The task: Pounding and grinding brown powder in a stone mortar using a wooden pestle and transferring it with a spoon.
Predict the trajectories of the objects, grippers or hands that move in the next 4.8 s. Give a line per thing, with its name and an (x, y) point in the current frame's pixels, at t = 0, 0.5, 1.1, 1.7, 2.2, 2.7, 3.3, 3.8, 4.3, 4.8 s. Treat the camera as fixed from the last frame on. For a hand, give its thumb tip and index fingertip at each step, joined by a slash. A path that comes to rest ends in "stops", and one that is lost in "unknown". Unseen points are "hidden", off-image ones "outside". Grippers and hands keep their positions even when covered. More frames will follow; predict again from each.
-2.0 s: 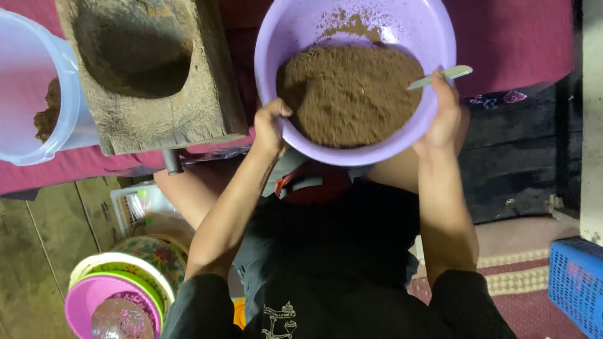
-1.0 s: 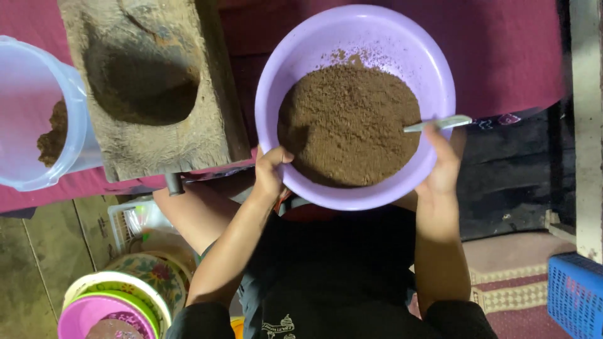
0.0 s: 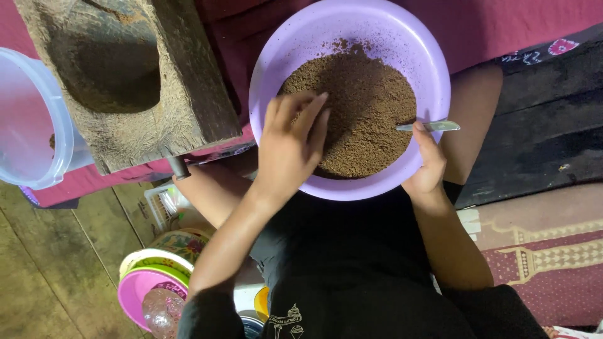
purple plastic bowl of brown powder: (350, 99) (345, 98) (357, 104) (354, 99) (346, 101) (346, 108) (347, 105) (351, 107) (359, 105) (351, 85)
metal spoon: (411, 127) (407, 126) (413, 130) (410, 126) (409, 129) (412, 135) (410, 130) (408, 131) (412, 131) (415, 106)
left hand: (327, 114)/(329, 96) (342, 83)/(341, 83) (163, 37)/(162, 36) (278, 103)/(275, 97) (331, 88)/(328, 85) (327, 86)/(318, 83) (336, 90)/(328, 87) (94, 66)/(97, 62) (145, 74)/(146, 68) (234, 112)/(227, 97)
right hand: (403, 140)/(411, 113) (399, 143)/(405, 128) (420, 134)/(409, 113) (417, 128)/(407, 108) (405, 127)/(409, 108) (406, 132)/(408, 117) (409, 131)/(410, 116) (416, 134)/(405, 115) (421, 134)/(412, 110) (414, 103)/(417, 84)

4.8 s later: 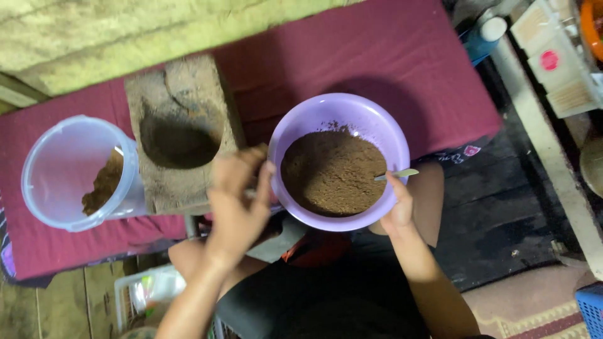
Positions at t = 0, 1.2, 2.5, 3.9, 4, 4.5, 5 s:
purple plastic bowl of brown powder: (339, 162) (335, 161) (323, 160) (332, 157) (331, 157) (333, 156) (337, 154)
metal spoon: (386, 177) (384, 175) (336, 149) (377, 154) (378, 167) (371, 183) (360, 164)
left hand: (272, 163)/(270, 153) (319, 210)/(299, 183) (318, 213)/(296, 182) (326, 204)/(299, 186) (327, 204)/(300, 184) (326, 207)/(302, 185) (328, 208)/(305, 189)
right hand: (386, 173)/(386, 163) (391, 172)/(408, 146) (350, 151)/(340, 146) (394, 157)/(394, 160) (389, 165)/(393, 173) (383, 177)/(371, 179) (336, 174)/(332, 173)

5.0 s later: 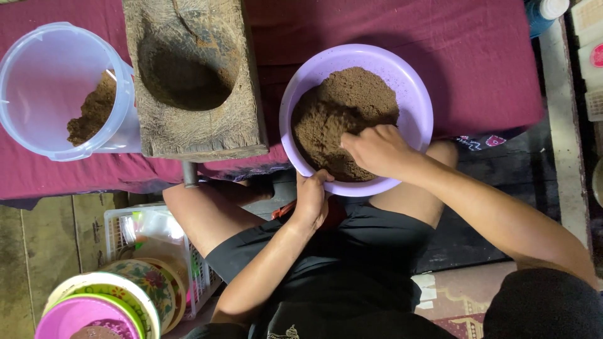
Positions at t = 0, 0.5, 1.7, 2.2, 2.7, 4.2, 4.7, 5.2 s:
purple plastic bowl of brown powder: (356, 120) (358, 118) (359, 117) (358, 118) (355, 120) (355, 140) (342, 154) (343, 157)
metal spoon: (379, 135) (371, 111) (394, 116) (385, 108) (358, 118) (384, 139) (350, 122) (362, 169)
left hand: (338, 177)/(312, 152) (339, 177)/(312, 152) (338, 173)/(309, 151) (338, 173)/(307, 155) (338, 173)/(305, 155) (323, 191)/(310, 171) (308, 198)/(303, 174) (309, 201)/(306, 176)
right hand: (350, 142)/(344, 140) (387, 109)/(381, 120) (416, 135)/(417, 126) (410, 124)/(409, 119) (376, 123)/(372, 122) (402, 155)/(405, 159) (359, 122)/(363, 127) (389, 174)/(381, 176)

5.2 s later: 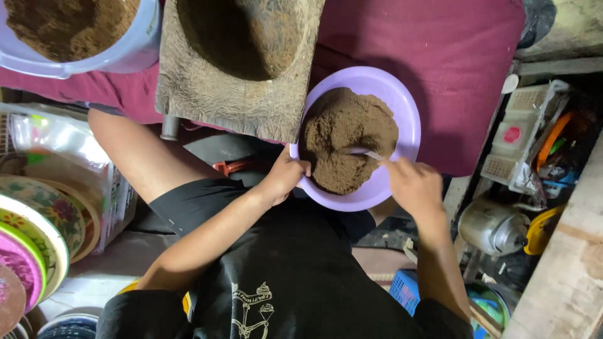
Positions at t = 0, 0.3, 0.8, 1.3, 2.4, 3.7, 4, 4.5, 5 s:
purple plastic bowl of brown powder: (356, 138) (367, 138) (374, 146) (359, 132) (360, 135) (364, 138) (361, 140) (366, 140) (367, 140)
metal spoon: (371, 154) (395, 167) (374, 190) hidden (399, 132) hidden (386, 146) (365, 120) (431, 118)
left hand: (312, 173)/(309, 147) (317, 176)/(316, 159) (331, 182)/(318, 159) (310, 179)/(297, 159) (309, 178)/(305, 166) (313, 179)/(305, 167) (308, 178)/(303, 170) (312, 179)/(308, 170) (315, 181)/(309, 163)
right hand: (396, 166)/(387, 165) (407, 185)/(417, 201) (378, 194)/(379, 192) (359, 183)/(355, 181) (398, 161)/(408, 149) (401, 136)/(398, 134) (417, 159)/(410, 138) (378, 131)/(369, 127) (441, 133)/(446, 117)

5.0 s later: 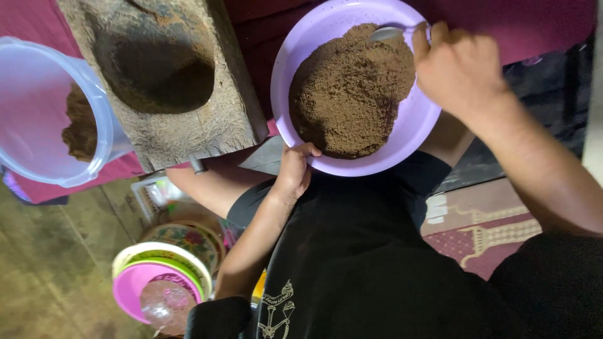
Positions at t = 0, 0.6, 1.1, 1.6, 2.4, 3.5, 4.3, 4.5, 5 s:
purple plastic bowl of brown powder: (358, 87) (357, 89) (366, 90) (364, 88) (354, 92) (347, 90) (342, 92) stops
metal spoon: (403, 31) (390, 115) (386, 100) (409, 52) (368, 127) (359, 104) (382, 40) (342, 71) (358, 65)
left hand: (315, 153)/(308, 136) (324, 152)/(312, 125) (330, 153)/(316, 122) (328, 152)/(313, 121) (320, 154)/(312, 123) (320, 150)/(310, 117) stops
right hand: (424, 43)/(422, 19) (399, 119)/(390, 111) (376, 112)/(377, 90) (435, 72)/(422, 61) (404, 135)/(375, 128) (390, 119)/(376, 113) (404, 60)/(396, 47) (352, 76)/(345, 79) (385, 70)/(375, 72)

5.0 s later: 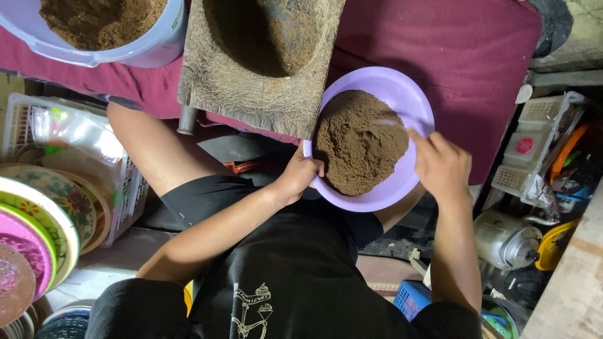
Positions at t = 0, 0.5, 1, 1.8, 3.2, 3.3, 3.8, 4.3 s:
metal spoon: (400, 126) (398, 130) (396, 134) (379, 162) (377, 155) (402, 141) (402, 174) (384, 176)
right hand: (420, 141)/(410, 138) (360, 110)/(343, 119) (422, 141)/(410, 137) (376, 165)/(372, 158) (406, 158)/(389, 154) (423, 158)/(413, 150) (410, 180)/(412, 179) (383, 181)/(378, 182)

